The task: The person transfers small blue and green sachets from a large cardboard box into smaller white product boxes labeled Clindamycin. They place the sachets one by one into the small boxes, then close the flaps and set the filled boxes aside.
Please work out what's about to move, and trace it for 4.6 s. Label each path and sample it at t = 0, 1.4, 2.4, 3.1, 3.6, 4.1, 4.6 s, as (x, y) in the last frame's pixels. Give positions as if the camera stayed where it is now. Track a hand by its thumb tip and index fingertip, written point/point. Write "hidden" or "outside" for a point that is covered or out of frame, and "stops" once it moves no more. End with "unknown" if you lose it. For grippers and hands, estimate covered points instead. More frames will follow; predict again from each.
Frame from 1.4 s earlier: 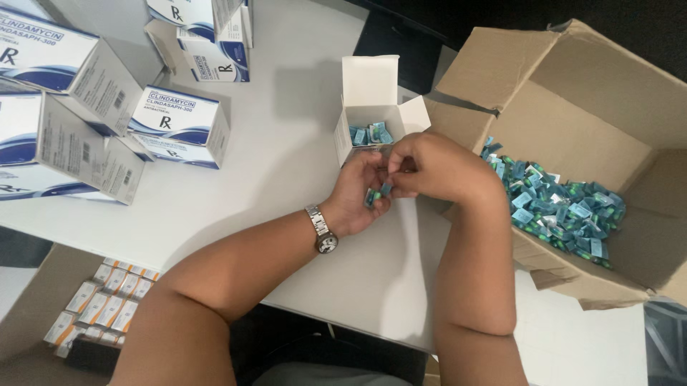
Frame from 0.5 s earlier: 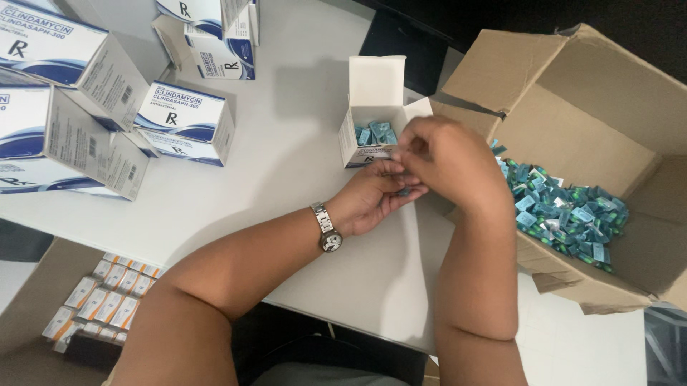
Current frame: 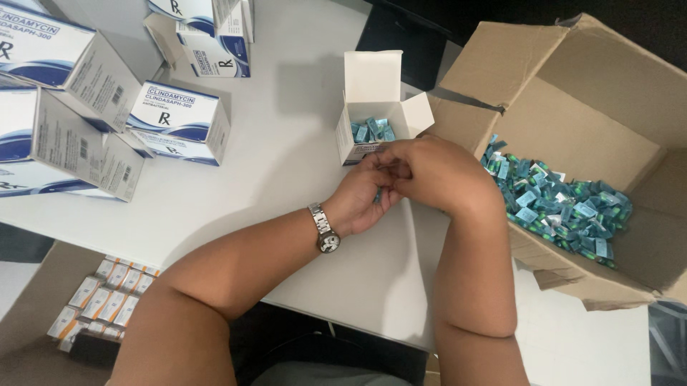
handful of blue-green sachets: hidden hidden hidden hidden hidden (483, 179) (543, 149)
left hand: (393, 178)/(402, 157) (400, 171)/(403, 165) (389, 169)/(391, 171) (393, 174)/(392, 173) (393, 172)/(391, 171) (394, 173)/(393, 172) (397, 172)/(397, 174)
right hand: (394, 184)/(383, 164) (394, 185)/(397, 157) (387, 127)/(390, 112) (552, 162)/(586, 130) (473, 191)/(490, 148) (473, 196)/(468, 166) (523, 158)/(524, 152)

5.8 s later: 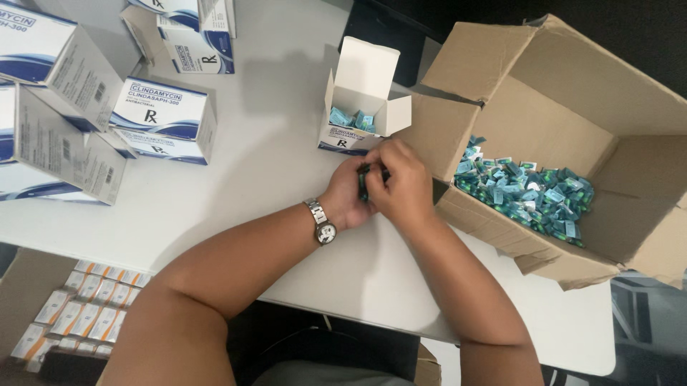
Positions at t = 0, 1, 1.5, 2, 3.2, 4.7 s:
left hand: (368, 157)/(383, 160) (368, 147)/(385, 155) (364, 148)/(379, 151) (366, 147)/(385, 155) (362, 146)/(385, 150) (359, 146)/(386, 148)
right hand: (375, 167)/(372, 159) (389, 149)/(381, 137) (385, 166)/(379, 154) (390, 117)/(390, 101) (387, 130)/(403, 131) (394, 118)/(393, 110)

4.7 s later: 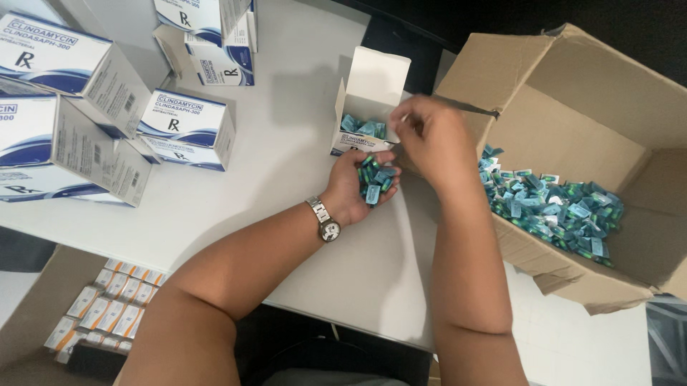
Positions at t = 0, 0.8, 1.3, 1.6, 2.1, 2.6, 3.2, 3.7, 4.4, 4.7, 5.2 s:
left hand: (365, 153)/(392, 156) (369, 152)/(396, 157) (369, 151)/(386, 157) (370, 148)/(380, 157) (368, 149)/(391, 155) (364, 145)/(386, 152) (369, 146)/(385, 154) (368, 146)/(390, 154) (369, 145)/(389, 153) (373, 146)/(389, 158) (380, 140)/(388, 156)
right hand: (397, 125)/(396, 117) (399, 124)/(395, 115) (390, 164)/(393, 156) (382, 176)/(387, 167) (392, 119)/(398, 114) (407, 166)/(397, 153) (398, 160)/(395, 149) (404, 154)/(403, 144) (396, 179)/(395, 172) (403, 122)/(403, 115) (391, 154)/(390, 142)

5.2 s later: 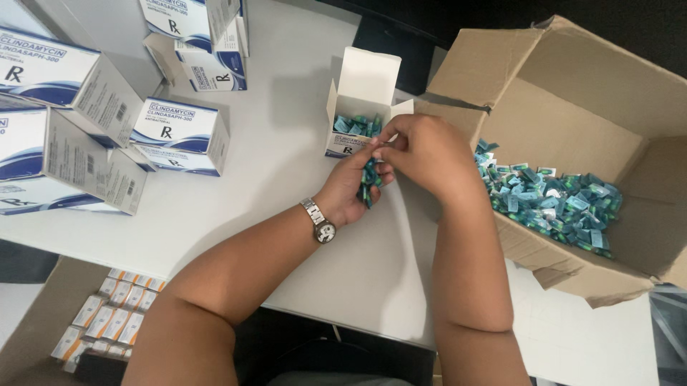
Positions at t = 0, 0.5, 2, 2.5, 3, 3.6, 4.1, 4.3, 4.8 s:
left hand: (374, 138)/(383, 154) (368, 135)/(382, 154) (364, 156)/(384, 156) (358, 149)/(371, 155) (359, 150)/(375, 155) (362, 151)/(391, 155) (362, 147)/(365, 160) (364, 149)/(377, 157) (372, 157)/(386, 152)
right hand: (384, 152)/(383, 140) (385, 151)/(385, 143) (388, 111)/(391, 102) (377, 203)/(374, 168) (373, 184)/(366, 157) (387, 138)/(390, 123) (386, 172)/(389, 163) (394, 158)/(394, 153) (398, 117)/(397, 114)

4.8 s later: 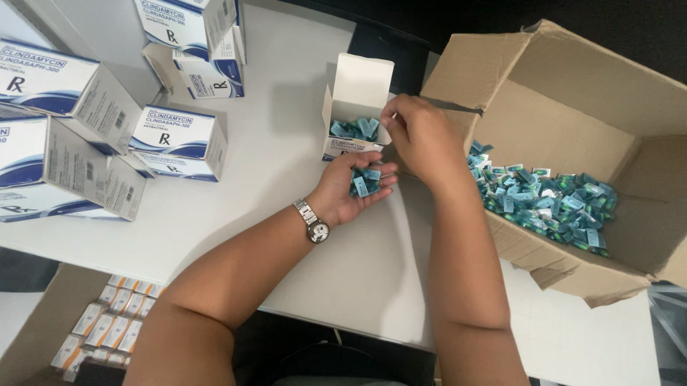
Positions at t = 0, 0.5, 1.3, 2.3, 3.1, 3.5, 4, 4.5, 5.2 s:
left hand: (365, 160)/(379, 155) (362, 158)/(380, 152) (361, 149)/(378, 149) (355, 146)/(370, 152) (360, 151)/(373, 154) (358, 147)/(375, 147) (349, 140)/(374, 154) (345, 139)/(372, 146) (377, 167)/(380, 159)
right hand: (388, 120)/(388, 117) (381, 174)/(380, 165) (366, 173)/(379, 159) (367, 195)/(368, 168) (372, 130)/(378, 120) (359, 168)/(374, 157) (389, 98)/(388, 88) (358, 180)/(363, 163) (375, 112)/(383, 100)

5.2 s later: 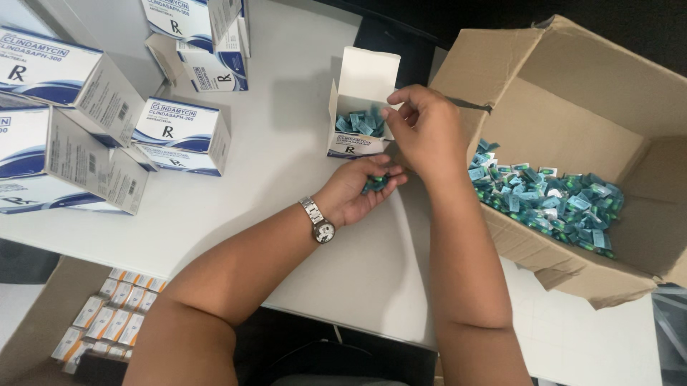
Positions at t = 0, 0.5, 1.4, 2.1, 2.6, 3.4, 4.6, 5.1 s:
left hand: (383, 167)/(386, 158) (381, 150)/(392, 151) (384, 152)/(392, 155) (378, 157)/(382, 157) (387, 164)/(393, 150) (378, 191)/(378, 170) (374, 159)/(383, 166) (377, 164)/(385, 170)
right hand: (384, 110)/(392, 98) (393, 166)/(399, 156) (390, 145)/(399, 137) (390, 112)/(397, 100) (394, 166)/(400, 151) (395, 111)/(404, 100) (433, 101)/(445, 91) (490, 199)/(529, 154)

